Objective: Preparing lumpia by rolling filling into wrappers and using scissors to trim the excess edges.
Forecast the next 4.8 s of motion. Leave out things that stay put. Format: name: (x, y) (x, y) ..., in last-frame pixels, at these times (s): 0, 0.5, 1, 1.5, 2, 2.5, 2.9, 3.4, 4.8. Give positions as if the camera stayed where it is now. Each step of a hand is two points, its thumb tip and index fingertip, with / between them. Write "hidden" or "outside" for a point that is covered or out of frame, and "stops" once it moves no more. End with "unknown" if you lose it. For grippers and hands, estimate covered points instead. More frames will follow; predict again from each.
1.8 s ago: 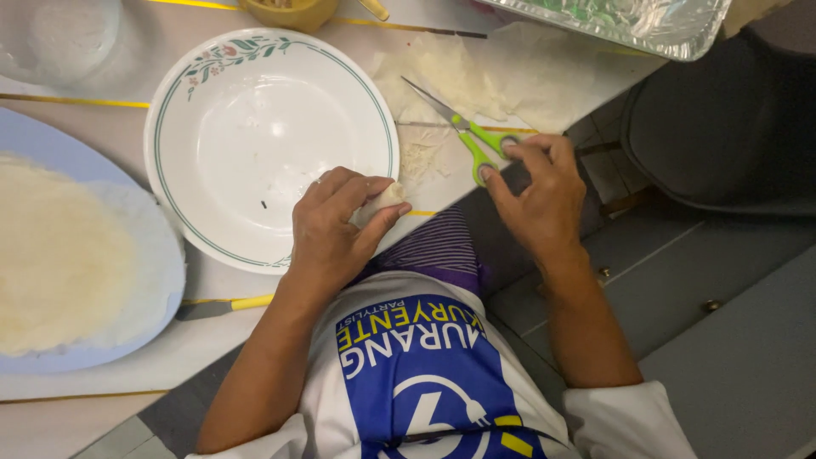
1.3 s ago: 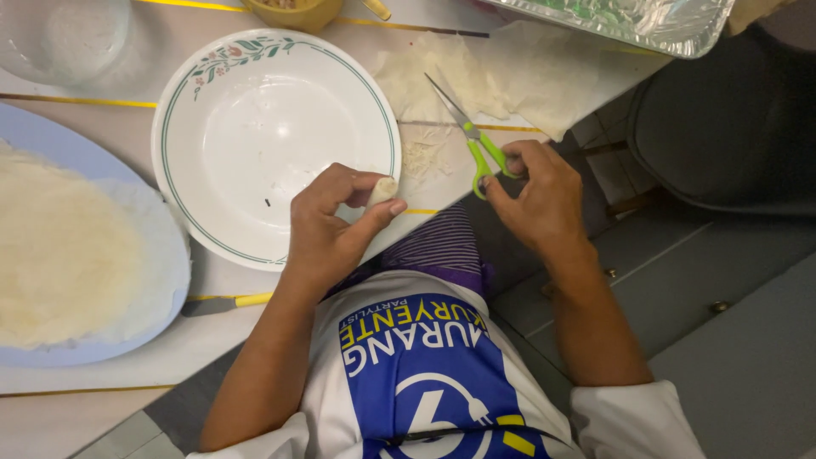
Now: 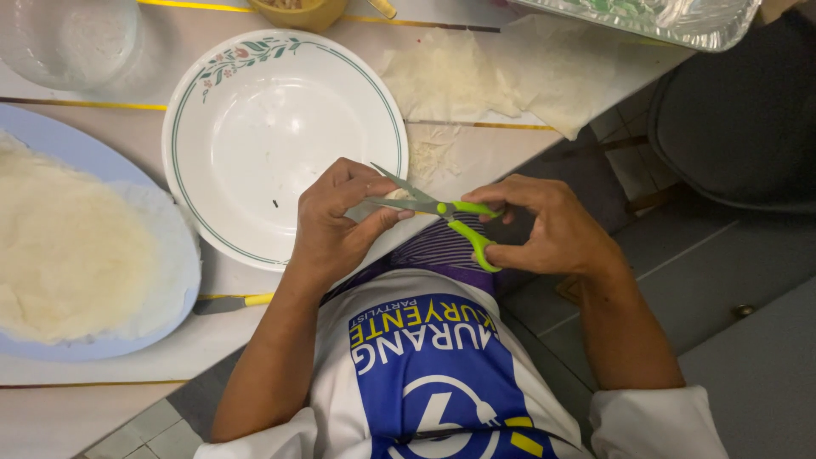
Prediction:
green-handled scissors: (445, 209) (440, 208) (438, 206) (455, 193) (480, 131) (468, 109) stops
right hand: (481, 250)/(464, 198) (478, 249)/(461, 197) (476, 242)/(459, 198) (481, 238)/(471, 194) (508, 180)/(518, 140) (497, 161)/(505, 138) (413, 188)/(417, 164) (400, 186)/(397, 177) (415, 216)/(413, 171)

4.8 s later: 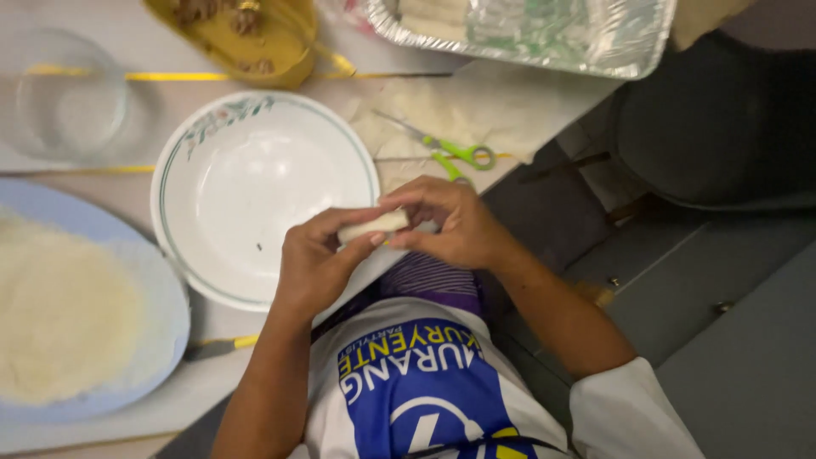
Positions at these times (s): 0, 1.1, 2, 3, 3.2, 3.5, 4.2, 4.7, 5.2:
green-handled scissors: (432, 143) (432, 143) (432, 143) (432, 143) (432, 143) (432, 143) (410, 132) (400, 139) (450, 153)
left hand: (384, 241)/(374, 212) (347, 217)/(335, 171) (327, 214)/(327, 175) (334, 219)/(330, 180) (329, 231)/(326, 196) (306, 256)/(304, 246) (239, 347)/(242, 324) outside outside
right hand: (388, 245)/(382, 204) outside outside outside outside (484, 10)/outside (427, 172)/(430, 159) (374, 194)/(374, 175) (142, 384)/(96, 382)

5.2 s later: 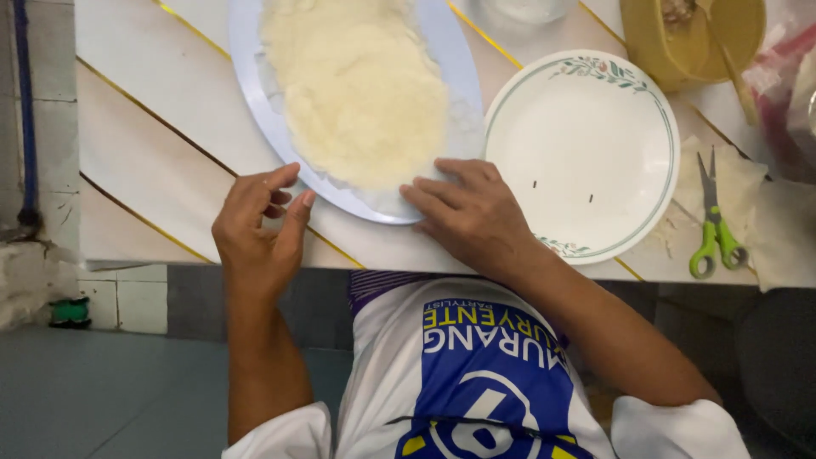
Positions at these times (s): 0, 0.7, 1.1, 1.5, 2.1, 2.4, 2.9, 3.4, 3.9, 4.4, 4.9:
thin translucent lumpia wrapper: (400, 143) (395, 153) (442, 165) (480, 162) (567, 158) (592, 167) (630, 123) (648, 147) (633, 155) (624, 137) (607, 165)
left hand: (310, 193)/(295, 165) (377, 228)/(352, 157) (414, 186)/(397, 135) (451, 183)/(436, 120) (572, 149)/(569, 104) (655, 188)/(647, 158) (677, 144)/(665, 131) (700, 182)/(678, 165) (705, 177)/(688, 169) (654, 164)/(638, 158) (638, 182)/(625, 176)
right hand: (415, 219)/(407, 193) (443, 202)/(438, 194) (490, 158)/(482, 153) (556, 146)/(545, 146) (644, 168)/(643, 147) (661, 180)/(651, 168) (717, 175)/(720, 154) (757, 165)/(773, 159) (721, 200)/(736, 165) (743, 177)/(738, 176) (733, 189)/(716, 188)

